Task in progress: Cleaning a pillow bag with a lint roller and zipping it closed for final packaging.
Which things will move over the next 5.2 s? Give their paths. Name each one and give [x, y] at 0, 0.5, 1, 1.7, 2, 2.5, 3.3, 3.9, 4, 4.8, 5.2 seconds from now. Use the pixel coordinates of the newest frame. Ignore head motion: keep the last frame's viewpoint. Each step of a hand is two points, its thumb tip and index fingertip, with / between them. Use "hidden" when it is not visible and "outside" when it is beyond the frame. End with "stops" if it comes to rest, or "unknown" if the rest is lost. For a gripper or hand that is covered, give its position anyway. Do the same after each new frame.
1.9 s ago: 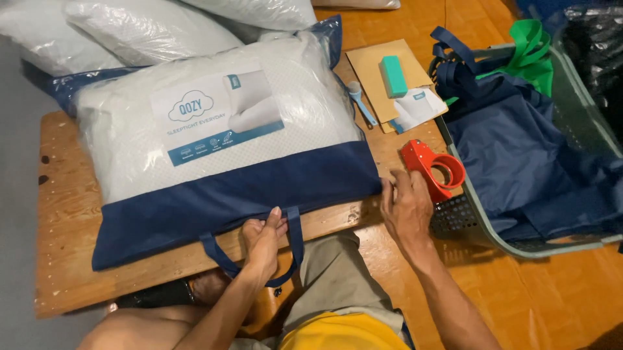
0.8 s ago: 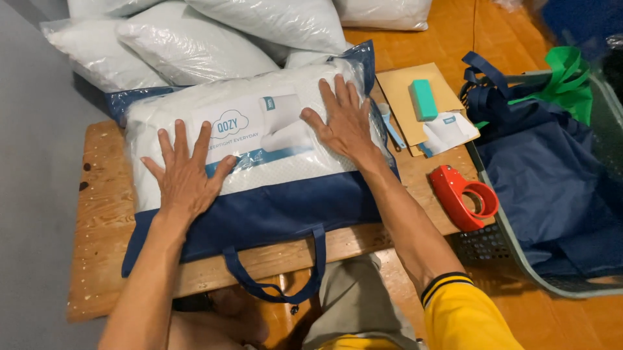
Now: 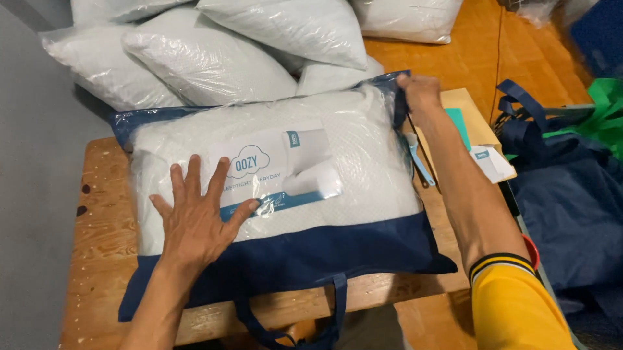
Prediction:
white pillow in clear and navy QOZY bag: [274, 192] [269, 189] [271, 188] [270, 186] [274, 186] [274, 182] [275, 186] [276, 191] [274, 193] [271, 211] [271, 204]
left hand: [256, 198]/[225, 161] [149, 110]/[131, 116] [121, 109]/[118, 114] [112, 129]/[116, 158] [127, 138]/[128, 150] [133, 172]/[149, 193] [135, 204]/[127, 227] [105, 253]/[114, 266] [120, 261]/[125, 283] [286, 190]/[265, 149] [283, 185]/[262, 143]
right hand: [398, 74]/[401, 79] [317, 100]/[337, 91] [312, 110]/[338, 99] [404, 125]/[411, 123] [396, 124]/[399, 131] [409, 150]/[411, 160] [420, 168]/[419, 186] [435, 211]/[435, 234] [435, 218]/[434, 242] [310, 176]/[326, 136] [307, 169]/[324, 132]

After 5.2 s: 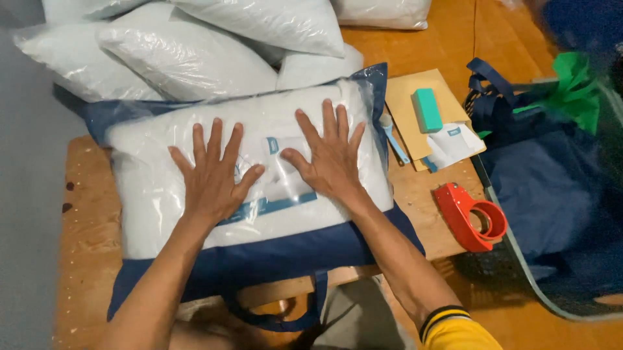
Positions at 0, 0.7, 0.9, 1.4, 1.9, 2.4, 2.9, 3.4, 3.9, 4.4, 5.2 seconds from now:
white pillow in clear and navy QOZY bag: [251, 185] [265, 186] [263, 190] [256, 198] [251, 198] [253, 197] [257, 196] [254, 197] [254, 194] [256, 192] [257, 188]
teal lint brush: [426, 110] [427, 107] [426, 109] [284, 146] [269, 90] [325, 89] [310, 57] [343, 91] [358, 87] [250, 160] [367, 98]
left hand: [261, 164]/[239, 126] [177, 170]/[127, 150] [154, 185]/[108, 182] [235, 162]/[190, 122] [278, 191]/[251, 151] [280, 200]/[251, 156] [281, 196]/[246, 147] [282, 198]/[235, 150] [281, 198]/[233, 150] [277, 201]/[232, 152] [279, 193]/[232, 146]
right hand: [282, 147]/[298, 113] [421, 120]/[431, 116] [428, 114]/[436, 113] [301, 168]/[291, 151] [286, 122]/[271, 94] [336, 90]/[329, 91] [326, 83]/[314, 60] [351, 102]/[341, 95] [367, 97]/[368, 81] [268, 189]/[257, 158] [372, 121]/[368, 93]

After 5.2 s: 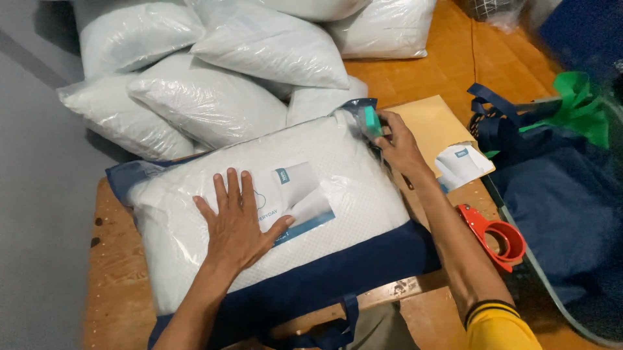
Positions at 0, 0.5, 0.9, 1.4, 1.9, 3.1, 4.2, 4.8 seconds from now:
teal lint brush: [371, 123] [367, 102] [265, 183] [352, 136] [369, 151] [385, 161] [395, 167] [371, 179]
left hand: [292, 218]/[246, 176] [292, 220]/[245, 177] [295, 227]/[242, 174] [305, 227]/[245, 174] [305, 229]/[245, 174] [303, 238]/[241, 178] [301, 249]/[237, 174] [306, 263]/[248, 184]
right hand: [377, 145]/[372, 119] [370, 117]/[375, 99] [282, 206]/[265, 178] [352, 155]/[355, 134] [369, 160]/[372, 148] [385, 173]/[387, 156] [395, 183]/[400, 166] [367, 204]/[370, 183]

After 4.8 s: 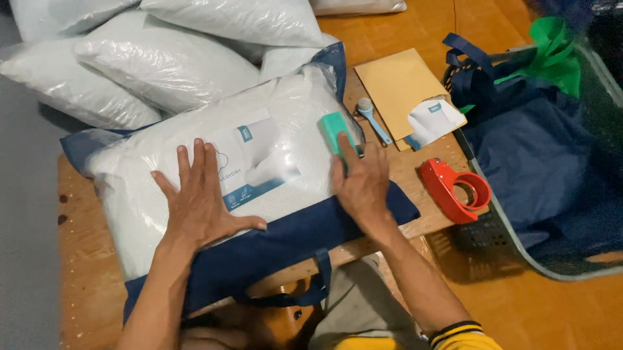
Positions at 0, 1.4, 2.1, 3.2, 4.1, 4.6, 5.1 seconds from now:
teal lint brush: [339, 135] [287, 198] [355, 153] [255, 232] [376, 211] [375, 205] [356, 200]
left hand: [274, 223]/[209, 147] [266, 239]/[208, 149] [274, 219]/[209, 151] [251, 254]/[222, 169] [260, 262]/[221, 170] [258, 260]/[221, 170] [281, 232]/[246, 158]
right hand: [336, 162]/[338, 140] [296, 218]/[288, 197] [358, 165]/[356, 148] [267, 249]/[262, 224] [353, 228]/[382, 201] [358, 222]/[385, 203] [348, 216]/[371, 181]

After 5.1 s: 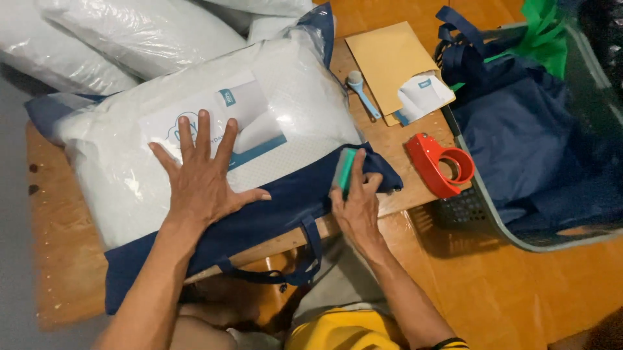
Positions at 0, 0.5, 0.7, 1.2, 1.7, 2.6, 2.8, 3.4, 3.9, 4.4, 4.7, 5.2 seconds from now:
white pillow in clear and navy QOZY bag: [212, 151] [212, 153] [211, 153] [209, 154] [219, 153] [225, 152] [225, 148] [216, 156] [223, 153] [217, 160] [219, 149] [202, 163]
teal lint brush: [345, 171] [355, 152] [376, 164] [365, 152] [387, 181] [251, 229] [247, 240] [366, 173] [242, 201] [327, 167] [314, 141] [220, 217]
left hand: [268, 201]/[232, 122] [268, 204]/[234, 125] [266, 203]/[235, 125] [264, 204]/[235, 124] [255, 224]/[228, 209] [238, 240]/[237, 247] [248, 240]/[243, 237] [248, 246]/[236, 247] [249, 248]/[242, 246] [133, 260]/[115, 275] [146, 253]/[146, 258] [222, 284]/[215, 307]
right hand: [336, 187]/[360, 152] [347, 166]/[365, 135] [359, 188]/[371, 157] [354, 170]/[370, 141] [383, 203]/[407, 166] [277, 241]/[251, 225] [266, 259]/[250, 224] [357, 192]/[378, 169] [262, 221]/[250, 192] [315, 187]/[336, 158] [314, 162]/[325, 132] [238, 213]/[240, 216]

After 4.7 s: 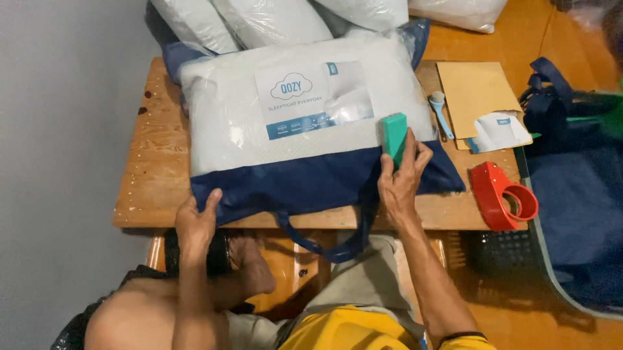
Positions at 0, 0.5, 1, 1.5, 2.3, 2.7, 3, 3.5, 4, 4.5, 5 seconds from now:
white pillow in clear and navy QOZY bag: [307, 122] [296, 126] [297, 127] [296, 125] [290, 135] [291, 135] [290, 139] stops
teal lint brush: [393, 138] [294, 176] [351, 159] [324, 174] [255, 219] [336, 101] [255, 173] [227, 178] [207, 174] [189, 158] [207, 89]
left hand: [219, 189]/[213, 196] [275, 236]/[264, 252] [273, 241]/[270, 252] [268, 242]/[268, 240] [234, 238]/[208, 213] [242, 202]/[222, 196] [241, 210]/[222, 208] [197, 164]/[193, 189] [214, 179]/[201, 196] stops
right hand: [386, 157]/[407, 132] [310, 178]/[310, 182] [354, 179]/[363, 158] [318, 192]/[330, 174] [280, 226]/[258, 203] [336, 131]/[344, 110] [277, 182]/[269, 162] [253, 180]/[234, 161] [232, 173]/[212, 153] [213, 158]/[200, 148] [226, 97]/[222, 96]

